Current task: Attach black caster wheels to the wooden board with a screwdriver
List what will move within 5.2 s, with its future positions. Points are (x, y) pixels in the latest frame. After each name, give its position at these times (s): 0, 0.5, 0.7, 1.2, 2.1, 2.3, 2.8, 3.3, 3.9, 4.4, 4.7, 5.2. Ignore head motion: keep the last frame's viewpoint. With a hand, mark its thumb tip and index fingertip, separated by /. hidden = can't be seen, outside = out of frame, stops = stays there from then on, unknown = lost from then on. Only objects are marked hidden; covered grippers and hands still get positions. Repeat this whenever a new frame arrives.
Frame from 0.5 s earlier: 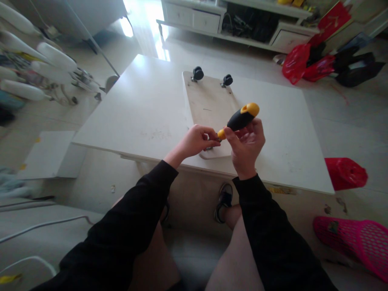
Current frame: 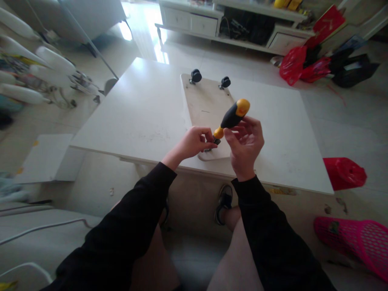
black and yellow screwdriver: (226, 124) (228, 125) (227, 126) (226, 124) (259, 123) (258, 122) (256, 122) (256, 122) (258, 122) (257, 119) (259, 119) (261, 131)
left hand: (218, 147)/(211, 144) (219, 147)/(216, 147) (220, 148)/(213, 146) (220, 145)/(217, 145) (203, 152)/(205, 150) (203, 152)/(205, 151) (204, 152)/(205, 151) (205, 152)/(205, 152) (184, 133)/(181, 134) (127, 134)/(124, 133) (133, 122)/(131, 122) (199, 151)/(199, 147)
right hand: (223, 131)/(238, 119) (221, 131)/(235, 119) (219, 132)/(235, 121) (222, 130)/(237, 119) (266, 116)/(272, 117) (264, 116)/(271, 117) (262, 115)/(269, 117) (262, 115)/(268, 117) (263, 114)/(270, 117) (263, 111)/(270, 115) (266, 110)/(273, 114) (263, 125)/(276, 127)

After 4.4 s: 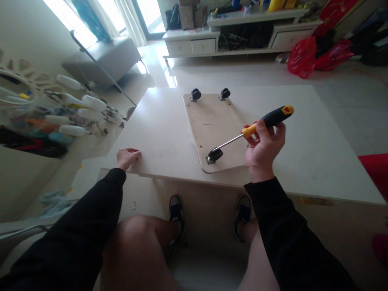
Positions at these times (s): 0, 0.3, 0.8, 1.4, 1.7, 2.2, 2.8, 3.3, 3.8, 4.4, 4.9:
black and yellow screwdriver: (255, 128) (257, 127) (260, 140) (246, 142) (244, 143) (241, 144) (241, 145) (240, 145) (240, 145) (240, 146) (237, 145)
left hand: (142, 153)/(140, 153) (145, 143)/(144, 143) (203, 164)/(202, 160) (207, 159)/(209, 155) (209, 160)/(208, 160) (208, 161)/(209, 162) (208, 161)/(208, 160) (207, 160)/(208, 159) (208, 161)/(210, 162) stops
right hand: (258, 119)/(268, 121) (261, 118)/(272, 120) (259, 134)/(276, 134) (239, 141)/(260, 137) (238, 141)/(259, 138) (234, 143)/(255, 138) (232, 145)/(255, 139) (232, 144)/(255, 138) (232, 145)/(254, 139) (232, 145)/(255, 139) (228, 148)/(249, 138)

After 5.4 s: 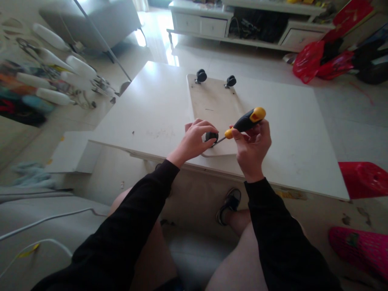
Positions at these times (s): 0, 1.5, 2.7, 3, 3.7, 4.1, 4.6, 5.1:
left hand: (214, 139)/(218, 135) (226, 138)/(220, 138) stops

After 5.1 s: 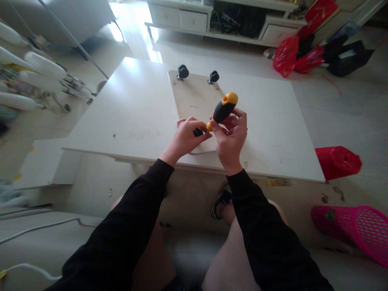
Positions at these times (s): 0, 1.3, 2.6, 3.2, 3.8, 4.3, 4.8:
black and yellow screwdriver: (216, 117) (243, 116) (231, 116) (232, 117) (233, 118) (232, 118) (242, 116)
left hand: (209, 134)/(207, 133) (198, 147)/(196, 151) (198, 144)/(195, 148) (200, 145)/(197, 145) (111, 122)/(109, 127) (115, 138)/(112, 139) (123, 119)/(126, 119)
right hand: (211, 121)/(225, 110) (240, 112)/(254, 107) (228, 111)/(238, 109) (227, 112)/(241, 111) (227, 115)/(246, 113) (225, 115)/(246, 113) (237, 113)/(259, 112)

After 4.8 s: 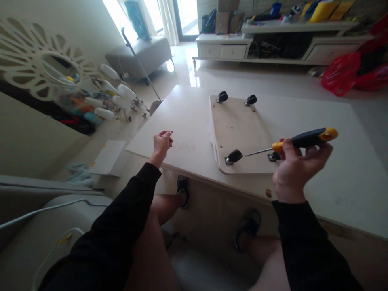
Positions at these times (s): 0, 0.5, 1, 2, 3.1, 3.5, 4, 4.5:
black and yellow screwdriver: (287, 145) (274, 149) (248, 147) (247, 141) (250, 143) (244, 140) (239, 137) (243, 138)
left hand: (170, 134)/(172, 134) (222, 158)/(227, 159) (222, 160)/(231, 157) (224, 159)/(230, 157) (236, 153)/(238, 153) stops
right hand: (281, 141)/(309, 143) (269, 147)/(297, 137) (239, 150)/(261, 136) (240, 144)/(256, 133) (231, 147)/(263, 130) (238, 145)/(259, 134) (235, 145)/(253, 131) (233, 146)/(251, 134)

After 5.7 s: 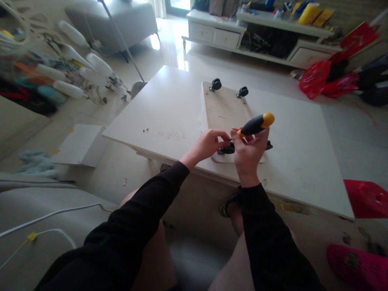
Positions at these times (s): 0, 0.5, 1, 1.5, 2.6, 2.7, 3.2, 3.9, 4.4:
black and yellow screwdriver: (244, 130) (236, 125) (240, 125) (241, 127) (255, 127) (255, 127) (259, 129) (264, 129) (270, 128)
left hand: (228, 143)/(229, 143) (227, 139)/(229, 143) (228, 142)/(226, 142) (223, 146)/(223, 141) (216, 146)/(218, 145) (217, 147)/(219, 146) (216, 146)/(215, 148) (217, 145)/(216, 147) (167, 129)/(165, 129)
right hand: (230, 131)/(250, 125) (230, 131)/(244, 122) (230, 129)/(244, 123) (233, 130)/(247, 121) (245, 127)/(262, 120) (246, 127)/(262, 121) (252, 125)/(263, 125) (253, 129)/(272, 128) (259, 127)/(278, 127)

